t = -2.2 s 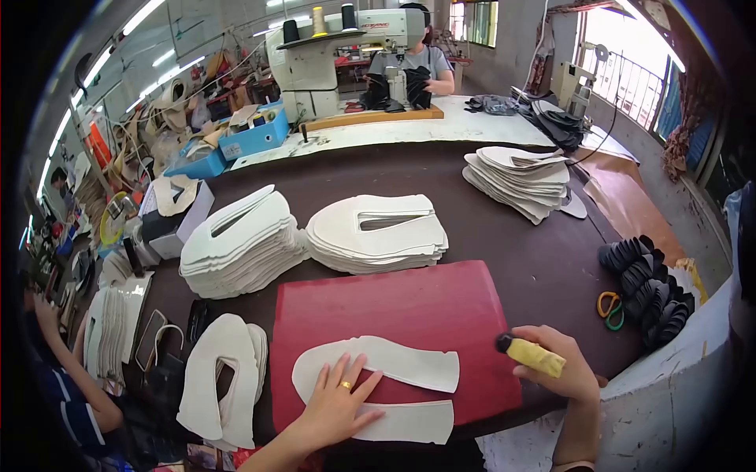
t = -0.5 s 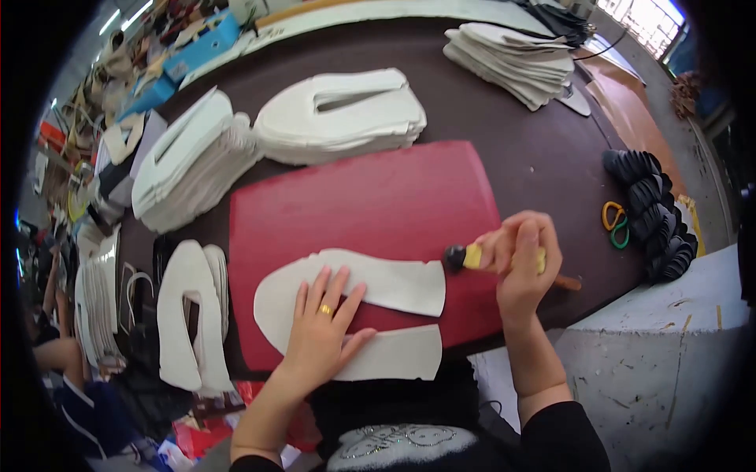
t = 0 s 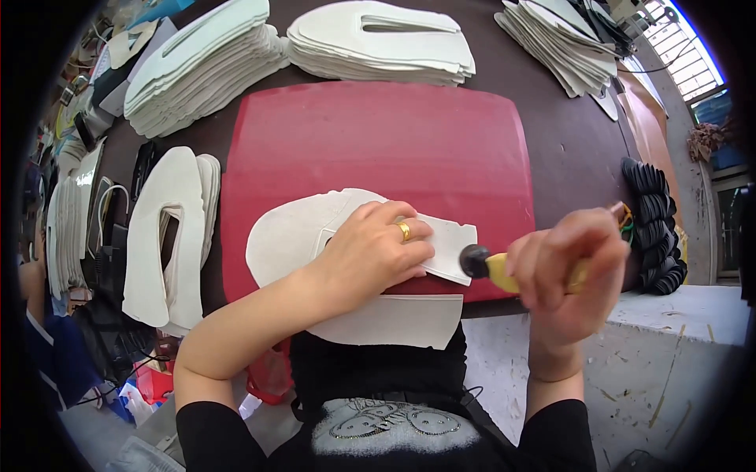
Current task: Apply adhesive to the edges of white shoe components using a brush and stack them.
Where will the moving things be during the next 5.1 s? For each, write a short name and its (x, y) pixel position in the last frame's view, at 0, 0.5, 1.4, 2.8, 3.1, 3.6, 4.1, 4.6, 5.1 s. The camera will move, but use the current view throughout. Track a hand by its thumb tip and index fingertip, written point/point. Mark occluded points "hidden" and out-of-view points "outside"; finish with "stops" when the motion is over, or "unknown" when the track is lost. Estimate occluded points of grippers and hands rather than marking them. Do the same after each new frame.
hammer with yellow-taped wooden handle: (532, 271) (502, 280) (453, 266) (344, 218) (333, 240) (312, 233) (307, 225) (418, 246) (370, 242)
white U-shaped shoe upper: (343, 242) (345, 250) (347, 257) (341, 265) (343, 262) (336, 257) (342, 247) (351, 251) (348, 249)
left hand: (416, 269)/(421, 251) (422, 266)/(418, 268) (393, 253)/(387, 252) (333, 232)/(328, 231) (320, 243)/(322, 241) (316, 243)/(314, 243) (305, 256)/(304, 252) (348, 252)/(344, 247) (341, 246)/(339, 246)
right hand: (629, 252)/(551, 241) (515, 234)/(494, 262) (525, 190)/(496, 247) (398, 135)/(385, 193) (388, 154)/(369, 211) (347, 161)/(354, 208) (345, 135)/(340, 183) (598, 175)/(518, 252) (419, 151)/(385, 203)

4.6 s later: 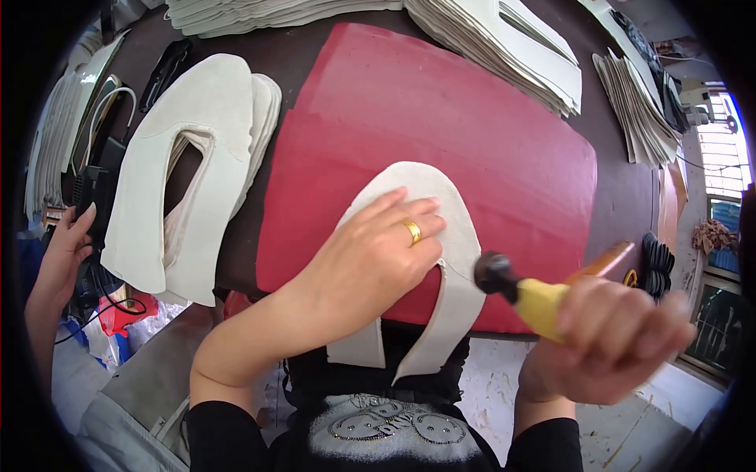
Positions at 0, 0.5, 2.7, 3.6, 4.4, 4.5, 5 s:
hammer with yellow-taped wooden handle: (549, 304) (526, 298) (515, 292) (507, 292) (486, 295) (511, 300) (534, 267)
white U-shaped shoe upper: (408, 248) (410, 244) (433, 278) (443, 284) (415, 273) (412, 267) (403, 270)
left hand: (421, 258)/(422, 254) (418, 251)/(418, 250) (433, 257)/(437, 255) (451, 264)/(453, 263) (395, 268)/(396, 270) (387, 268)/(390, 270) (372, 273)/(375, 276)
right hand: (693, 321)/(643, 352) (609, 237)/(549, 261) (589, 249)/(555, 271) (614, 275)/(593, 287) (595, 271)/(549, 298) (637, 329)/(586, 350) (618, 256)/(581, 259)

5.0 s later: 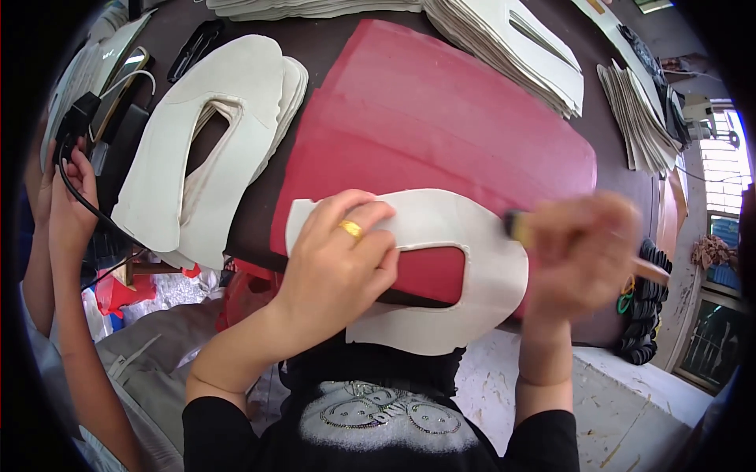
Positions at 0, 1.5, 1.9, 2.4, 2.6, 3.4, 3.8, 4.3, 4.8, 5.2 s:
hammer with yellow-taped wooden handle: (549, 236) (462, 257) (582, 271) (598, 279) (588, 276) (589, 271) (587, 275) (594, 285) (588, 275) (596, 267)
white U-shaped shoe upper: (419, 242) (427, 234) (485, 269) (277, 107) (208, 122) hidden (186, 128) (194, 125) stops
white U-shaped shoe upper: (514, 29) (514, 29) (514, 29) (514, 29) (514, 29) (514, 29) (514, 29) (557, 35) (595, 28) (517, 226)
left hand: (387, 244)/(392, 244) (342, 247)/(344, 243) (455, 227)/(459, 197) (212, 92)/(212, 72) (198, 79)/(194, 63) (90, 218)/(65, 141) (275, 136)/(248, 107) (488, 6)/outside outside (408, 160)/(412, 129)
right hand: (627, 228)/(594, 230) (443, 167)/(417, 189) (655, 249)/(634, 264) (648, 276)/(635, 282) (643, 267)/(628, 275) (644, 265)/(628, 269) (639, 276)/(622, 277) (647, 291)/(628, 277) (639, 269)/(628, 269) (649, 264)/(637, 266)

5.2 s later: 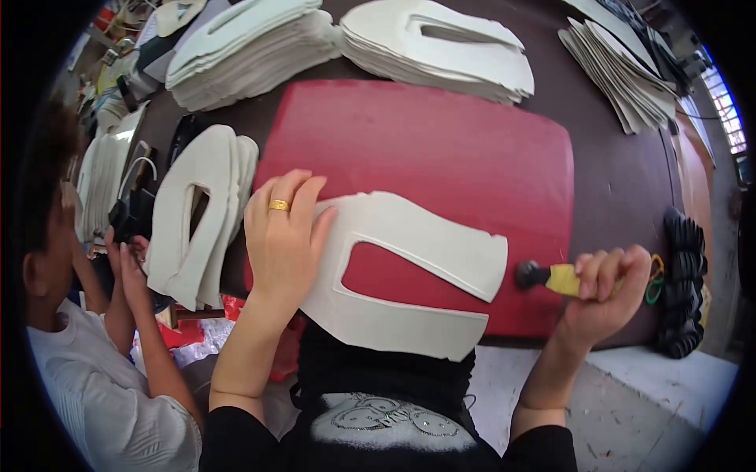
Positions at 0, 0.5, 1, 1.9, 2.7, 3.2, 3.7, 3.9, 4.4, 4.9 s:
hammer with yellow-taped wooden handle: (569, 280) (503, 324) (501, 338) (515, 305) (478, 349) (480, 326) (449, 311) (404, 299) (378, 286) (434, 326)
white U-shaped shoe upper: (384, 260) (391, 276) (390, 277) (393, 280) (389, 279) (381, 278) (378, 287) (372, 284) (363, 282) (367, 278)
left hand: (343, 215)/(336, 190) (451, 305)/(452, 298) (457, 305)/(453, 307) (441, 332)/(454, 326) (451, 302)/(456, 298) (426, 294)/(423, 292) (400, 281)/(401, 279) (398, 276)/(396, 275) (376, 268)/(374, 267) (376, 267)/(379, 263)
right hand: (642, 260)/(624, 267) (588, 300)/(541, 312) (603, 311)/(556, 331) (617, 290)/(577, 302) (561, 309)/(534, 323) (552, 293)/(514, 321) (534, 266)/(491, 292) (489, 302)/(454, 277) (463, 259)/(419, 260) (530, 290)/(464, 329)

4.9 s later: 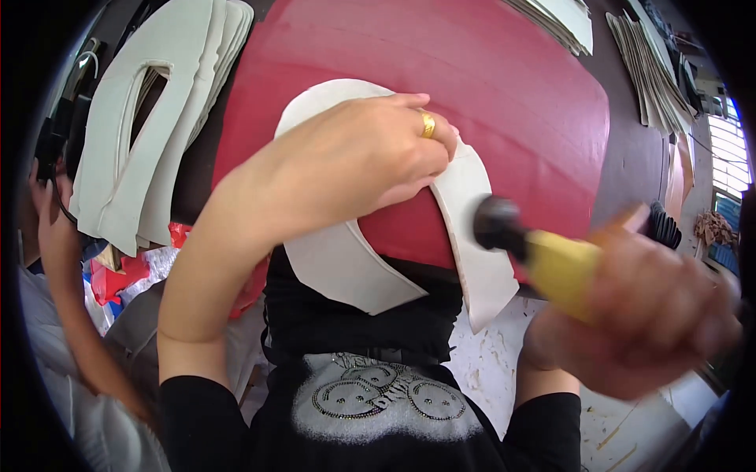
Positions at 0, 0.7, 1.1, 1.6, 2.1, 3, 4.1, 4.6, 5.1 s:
hammer with yellow-taped wooden handle: (567, 269) (466, 182) (455, 204) (514, 172) (433, 130) (365, 162) (516, 221) (501, 212) (489, 235)
white U-shaped shoe upper: (384, 189) (384, 182) (375, 172) (365, 167) (357, 172) (351, 169) (431, 209) (416, 197) (396, 195)
left hand: (393, 175)/(403, 169) (394, 170)/(399, 167) (365, 174)/(366, 167) (348, 168)/(352, 166) (335, 180)/(336, 178) (315, 182)/(317, 175) (420, 192)/(421, 192) (404, 187)/(408, 189) (359, 210)/(366, 204)
right hand: (696, 246)/(643, 280) (632, 134)/(577, 139) (592, 74)/(527, 70) (568, 49)/(487, 68) (557, 53)/(475, 61) outside/(360, 30) (662, 226)/(621, 226) (632, 142)/(574, 138) (617, 121)/(538, 122)

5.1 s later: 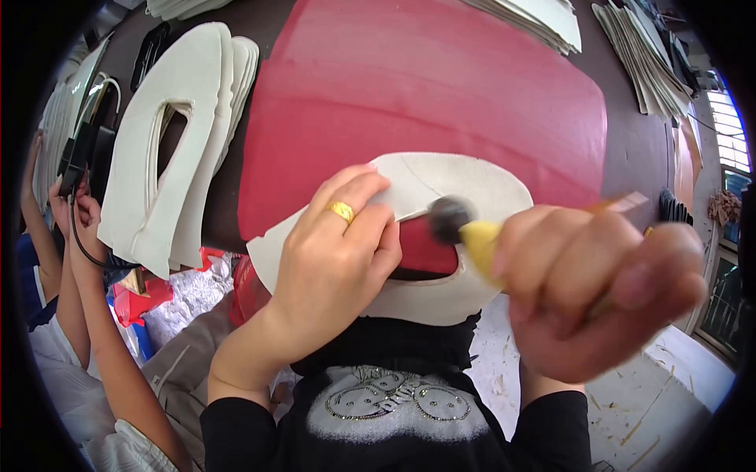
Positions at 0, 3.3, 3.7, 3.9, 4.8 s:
hammer with yellow-taped wooden handle: (494, 248) (654, 274) (612, 267) (607, 255) (599, 241)
white U-shaped shoe upper: (413, 212) (434, 218) (462, 232) (350, 182) (167, 136)
left hand: (380, 229)/(386, 223) (325, 284)/(326, 261) (401, 210)/(405, 189) (241, 197)/(223, 174) (213, 114)/(218, 62)

